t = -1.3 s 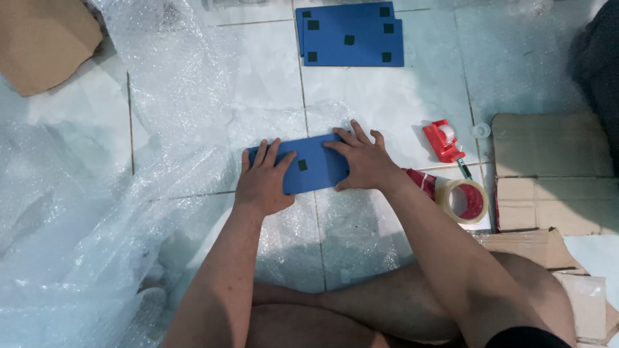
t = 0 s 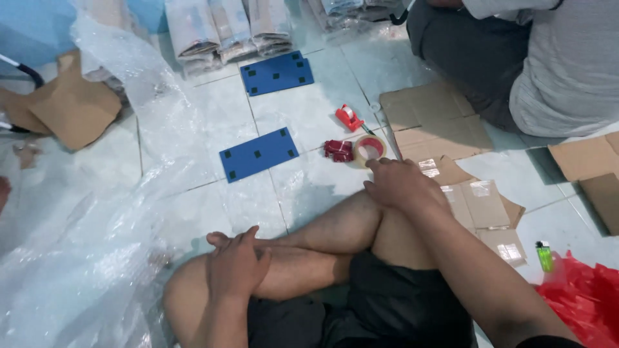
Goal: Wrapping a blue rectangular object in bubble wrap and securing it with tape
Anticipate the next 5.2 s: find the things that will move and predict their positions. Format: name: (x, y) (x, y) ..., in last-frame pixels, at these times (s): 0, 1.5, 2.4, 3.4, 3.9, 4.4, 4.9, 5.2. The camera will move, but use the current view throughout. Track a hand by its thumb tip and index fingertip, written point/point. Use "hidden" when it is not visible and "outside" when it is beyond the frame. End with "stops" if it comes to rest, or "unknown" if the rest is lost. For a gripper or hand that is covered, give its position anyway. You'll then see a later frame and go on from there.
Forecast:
small bubble wrap sheet: (271, 189) (271, 189) (271, 189) (273, 163) (278, 180) (269, 176) stops
red tape dispenser: (349, 118) (349, 118) (322, 121) (327, 145) stops
left hand: (266, 254)/(253, 229) (319, 238)/(306, 244) (312, 214)/(303, 197) (265, 201)/(269, 202) (275, 227)/(277, 226) (244, 181)/(223, 169) (263, 197)/(265, 184) (262, 198)/(268, 187)
right hand: (370, 184)/(371, 163) (357, 170)/(363, 157) (330, 139)/(339, 128) (324, 178)/(318, 178) (327, 205)/(326, 199) (280, 159)/(263, 136) (274, 163)/(251, 146) (273, 165)/(250, 146)

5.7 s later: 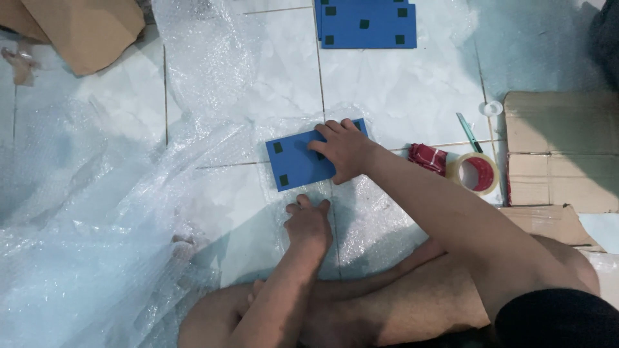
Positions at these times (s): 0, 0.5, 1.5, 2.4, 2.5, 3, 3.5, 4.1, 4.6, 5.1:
left hand: (316, 227)/(323, 210) (317, 228)/(324, 211) (317, 224)/(323, 205) (307, 169)/(302, 146) (306, 168)/(302, 146) (308, 168)/(303, 146) (308, 169)/(301, 147) (310, 167)/(309, 141) stops
right hand: (338, 178)/(314, 146) (333, 179)/(313, 148) (344, 128)/(342, 130) (373, 121)/(373, 123) (372, 122)/(372, 121) (375, 121)/(379, 120) (339, 147)/(324, 137) (339, 149)/(320, 145) (330, 146)/(326, 131) (329, 145)/(326, 135)

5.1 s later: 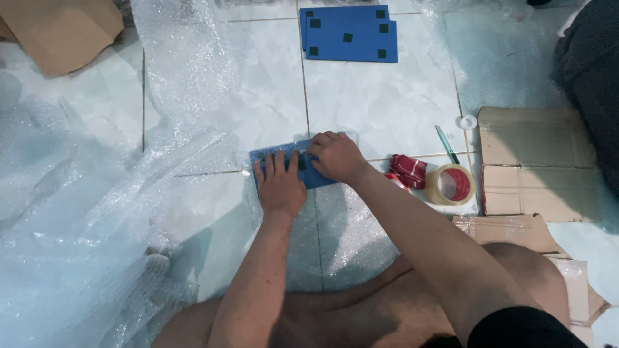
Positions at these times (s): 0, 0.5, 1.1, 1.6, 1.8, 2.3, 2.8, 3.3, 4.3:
blue rectangular board: (301, 164) (303, 163) (302, 164) (301, 166) (301, 165) (304, 165) (317, 169) (349, 207) (349, 207)
small bubble wrap sheet: (317, 206) (319, 205) (319, 205) (319, 208) (316, 206) (317, 208) (325, 213) (320, 228) (320, 228)
red tape dispenser: (396, 181) (396, 181) (396, 181) (396, 181) (396, 181) (396, 181) (414, 201) (416, 238) (390, 251)
left hand: (298, 181)/(294, 155) (299, 181)/(296, 153) (299, 173)/(302, 150) (300, 174)/(303, 149) (300, 174)/(302, 149) (296, 177)/(294, 148) (301, 180)/(301, 152) (380, 268)/(353, 212) (380, 254)/(349, 210)
right hand: (315, 161)/(312, 152) (309, 149)/(315, 149) (311, 156)/(317, 154) (316, 174)/(314, 169) (332, 161)/(330, 162) (444, 141)/(440, 127) (405, 186)/(412, 169) (401, 238)/(414, 209) (387, 240)/(381, 246)

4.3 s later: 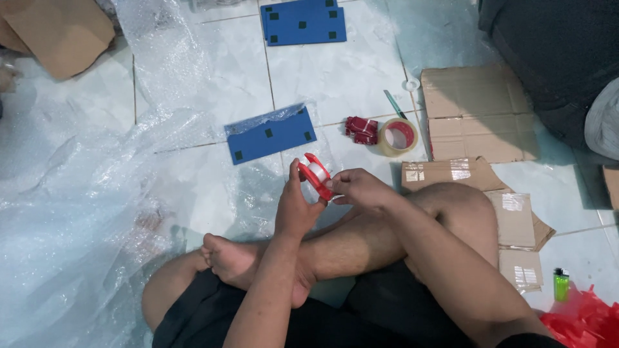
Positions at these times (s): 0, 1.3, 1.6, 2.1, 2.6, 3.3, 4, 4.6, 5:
blue rectangular board: (270, 133) (270, 133) (270, 133) (270, 133) (270, 133) (270, 133) (259, 128) (243, 122) (249, 126)
small bubble wrap sheet: (272, 176) (272, 176) (272, 176) (272, 176) (272, 176) (272, 176) (285, 172) (278, 167) (280, 169)
red tape dispenser: (315, 176) (310, 174) (309, 173) (308, 171) (308, 171) (310, 168) (331, 131) (316, 123) (306, 118)
left hand: (327, 198)/(296, 162) (319, 199)/(286, 162) (319, 198)/(286, 163) (318, 196)/(283, 161) (318, 196)/(285, 162) (320, 197)/(283, 158) (276, 152)/(260, 126) (265, 148)/(257, 126) (273, 150)/(262, 130)
right hand: (328, 182)/(327, 191) (328, 192)/(328, 197) (326, 191)/(326, 198) (327, 187)/(325, 195) (327, 186)/(325, 196) (317, 197)/(335, 150) (341, 152)/(350, 130) (267, 124)/(276, 111) (266, 125)/(277, 111)

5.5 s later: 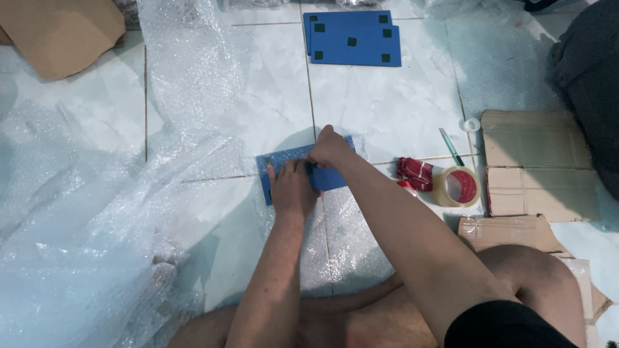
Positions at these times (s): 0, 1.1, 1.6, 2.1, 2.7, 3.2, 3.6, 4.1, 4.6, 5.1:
blue rectangular board: (308, 169) (307, 172) (309, 173) (309, 172) (309, 170) (311, 167) (309, 169) (329, 214) (317, 219) (315, 214)
small bubble wrap sheet: (325, 213) (322, 215) (325, 216) (323, 213) (323, 212) (323, 209) (324, 208) (330, 235) (325, 237) (323, 227)
left hand: (318, 191)/(306, 162) (301, 182)/(305, 166) (320, 193)/(303, 166) (318, 192)/(302, 166) (303, 192)/(305, 163) (306, 185)/(303, 157) (327, 203)/(313, 173) (297, 224)/(268, 207) (305, 240)/(304, 229) (300, 229)/(302, 228)
right hand: (313, 159)/(324, 142) (314, 163)/(326, 142) (331, 142)/(326, 127) (358, 139)/(359, 139) (343, 153)/(339, 137) (337, 157)/(340, 137) (353, 152)/(347, 140) (356, 202)/(359, 206) (345, 213)/(347, 211) (354, 215)/(348, 210)

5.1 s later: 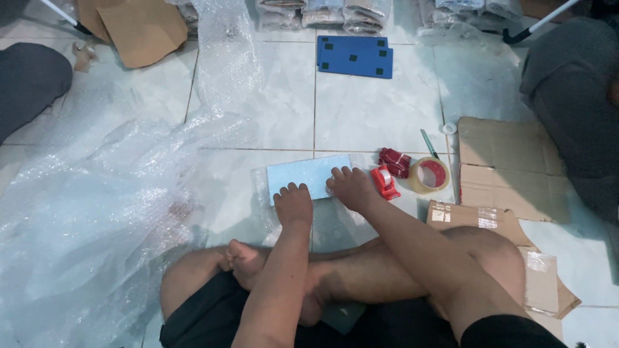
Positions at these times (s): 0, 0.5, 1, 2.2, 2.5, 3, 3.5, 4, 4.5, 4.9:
blue rectangular board: (309, 180) (304, 176) (305, 172) (318, 206) (321, 214) (321, 206) (318, 199) (315, 202) (313, 206) (314, 207)
small bubble wrap sheet: (317, 196) (308, 193) (308, 189) (320, 206) (321, 214) (321, 206) (318, 201) (316, 202) (311, 206) (310, 208)
left hand: (299, 198)/(300, 198) (316, 204)/(317, 198) (326, 215)/(329, 209) (307, 208)/(296, 186) (298, 215)/(297, 196) (306, 205)/(307, 199) (301, 210)/(303, 206) (300, 226)/(300, 212) (350, 203)/(341, 192) (374, 195)/(365, 170)
right hand: (345, 191)/(340, 186) (352, 181)/(342, 169) (339, 185)/(324, 147) (343, 208)/(331, 211) (347, 223)/(327, 181) (350, 198)/(346, 191) (339, 204)/(341, 204) (345, 221)/(337, 208) (403, 169)/(410, 165) (379, 178)/(377, 184)

